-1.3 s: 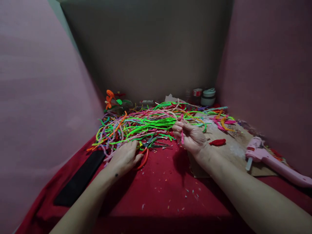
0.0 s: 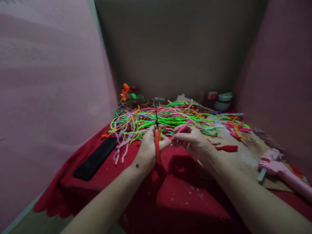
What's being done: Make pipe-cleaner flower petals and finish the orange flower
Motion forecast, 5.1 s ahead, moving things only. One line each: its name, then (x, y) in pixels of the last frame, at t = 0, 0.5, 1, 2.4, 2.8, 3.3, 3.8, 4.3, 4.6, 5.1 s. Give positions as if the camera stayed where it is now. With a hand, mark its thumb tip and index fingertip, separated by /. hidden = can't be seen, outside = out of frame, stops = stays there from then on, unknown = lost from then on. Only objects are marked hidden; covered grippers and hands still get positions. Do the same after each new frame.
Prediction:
pink pipe-cleaner petal: (181, 130) (189, 125) (189, 127) (184, 129) (184, 129) (184, 129) (185, 129) (186, 127) (182, 127) (175, 128)
scissors with red and yellow handles: (157, 135) (159, 147) (161, 147) (158, 151) (159, 151) (159, 150) (150, 146) (152, 149) stops
left hand: (174, 138)/(166, 128) (154, 156)/(156, 146) (155, 155)/(156, 145) (149, 157)/(152, 153) (149, 157)/(151, 155) (151, 155)/(153, 154) (143, 152)/(145, 150) (152, 142)/(152, 142) (182, 129)/(181, 130) (179, 130)/(174, 133)
right hand: (175, 136)/(176, 133) (179, 128)/(182, 127) (178, 129)/(182, 128) (175, 134)/(180, 132) (174, 135)/(180, 132) (174, 135)/(180, 132) (175, 134)/(182, 131) (179, 131)/(182, 130) (173, 138)/(173, 136) (176, 129)/(174, 134)

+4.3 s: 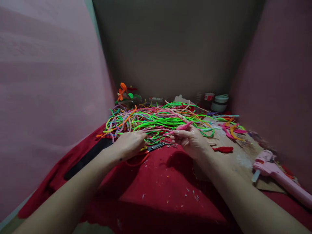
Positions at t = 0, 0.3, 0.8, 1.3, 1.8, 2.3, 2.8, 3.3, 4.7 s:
pink pipe-cleaner petal: (183, 128) (179, 128) (171, 129) (167, 134) (170, 136) (170, 137) (174, 131) stops
left hand: (149, 143)/(148, 143) (179, 130)/(178, 131) (175, 131)/(170, 134) (171, 137)/(168, 136) (172, 136)/(171, 136) (172, 137)/(171, 138) (174, 140)/(173, 141) (171, 127)/(168, 125) (172, 134)/(172, 137)
right hand: (175, 132)/(179, 131) (169, 139)/(170, 137) (173, 130)/(171, 134) (170, 138)/(171, 136) (169, 137)/(172, 138) (169, 140)/(171, 139) (174, 133)/(178, 133) (173, 134)/(176, 134) (175, 132)/(174, 135)

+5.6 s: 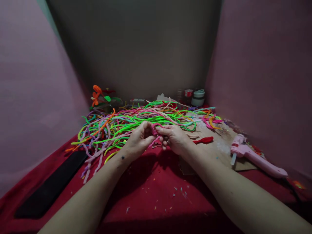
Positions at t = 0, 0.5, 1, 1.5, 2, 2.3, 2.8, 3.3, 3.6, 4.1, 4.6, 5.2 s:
pink pipe-cleaner petal: (156, 133) (155, 134) (155, 138) (158, 139) (154, 129) (152, 128) (154, 130) (154, 131) (156, 131) (157, 135) stops
left hand: (158, 136)/(155, 131) (153, 144)/(154, 143) (155, 141)/(158, 140) (157, 141)/(155, 142) (154, 132)/(152, 133) (154, 133)/(152, 134) (156, 136)/(154, 134) (158, 134)/(156, 132) (159, 135)/(157, 135) (157, 140)/(155, 142) (158, 142)/(155, 144) (158, 142)/(157, 146)
right hand: (155, 129)/(156, 134) (157, 127)/(158, 131) (155, 130)/(157, 135) (154, 132)/(161, 137) (153, 142)/(155, 141) (156, 127)/(161, 130) (154, 130)/(158, 135) (154, 130)/(156, 141) (157, 125)/(156, 129) (158, 127)/(160, 132) stops

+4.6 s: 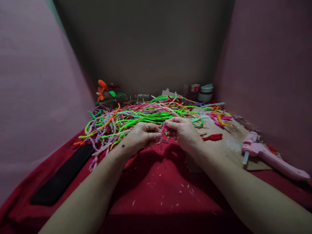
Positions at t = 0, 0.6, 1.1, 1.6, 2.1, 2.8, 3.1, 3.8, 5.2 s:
pink pipe-cleaner petal: (164, 130) (164, 130) (157, 128) (157, 133) (157, 135) (159, 135) (156, 125) (157, 130) (156, 138)
left hand: (164, 137)/(162, 140) (164, 138)/(163, 142) (157, 126)/(158, 121) (157, 127)/(156, 131) (155, 132)/(156, 136) (158, 129)/(157, 132) (158, 127)/(156, 130) (160, 134)/(158, 134) (156, 140)/(157, 136)
right hand: (165, 123)/(167, 127) (164, 121)/(167, 127) (159, 129)/(160, 135) (158, 137)/(158, 141) (156, 138)/(160, 145) (157, 137)/(159, 139) (157, 132)/(160, 136) (162, 134)/(158, 136) (155, 143)/(158, 139)

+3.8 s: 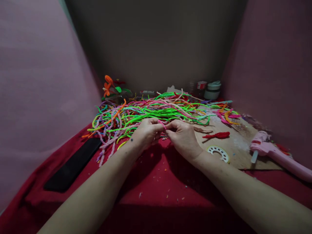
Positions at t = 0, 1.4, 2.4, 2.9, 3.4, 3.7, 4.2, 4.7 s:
pink pipe-cleaner petal: (163, 125) (163, 132) (164, 128) (164, 128) (168, 125) (170, 127) (172, 120) (166, 122)
left hand: (166, 129)/(165, 129) (163, 135)/(163, 131) (164, 133)/(166, 130) (164, 128)/(165, 129) (166, 123)/(164, 127) (163, 132)/(164, 135) (169, 123)/(168, 124) (171, 127)/(167, 130)
right hand: (168, 129)/(164, 131) (162, 137)/(164, 134) (162, 138)/(166, 136) (162, 134)/(167, 137) (164, 128)/(167, 131) (166, 126)/(172, 130) (169, 122)/(172, 123) (171, 120)/(170, 126)

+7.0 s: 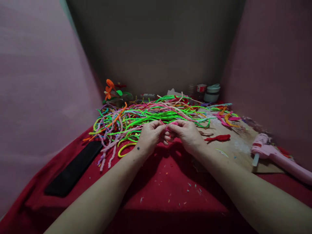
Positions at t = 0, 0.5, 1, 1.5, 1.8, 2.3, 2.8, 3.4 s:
pink pipe-cleaner petal: (165, 125) (166, 126) (169, 127) (172, 123) (174, 125) (172, 125) (175, 125) (172, 124)
left hand: (168, 127)/(166, 129) (170, 128)/(167, 129) (170, 128)/(166, 131) (171, 127)/(168, 130) (170, 128)/(168, 130) (168, 127)/(168, 132) (169, 132)/(168, 134) (172, 132)/(170, 138)

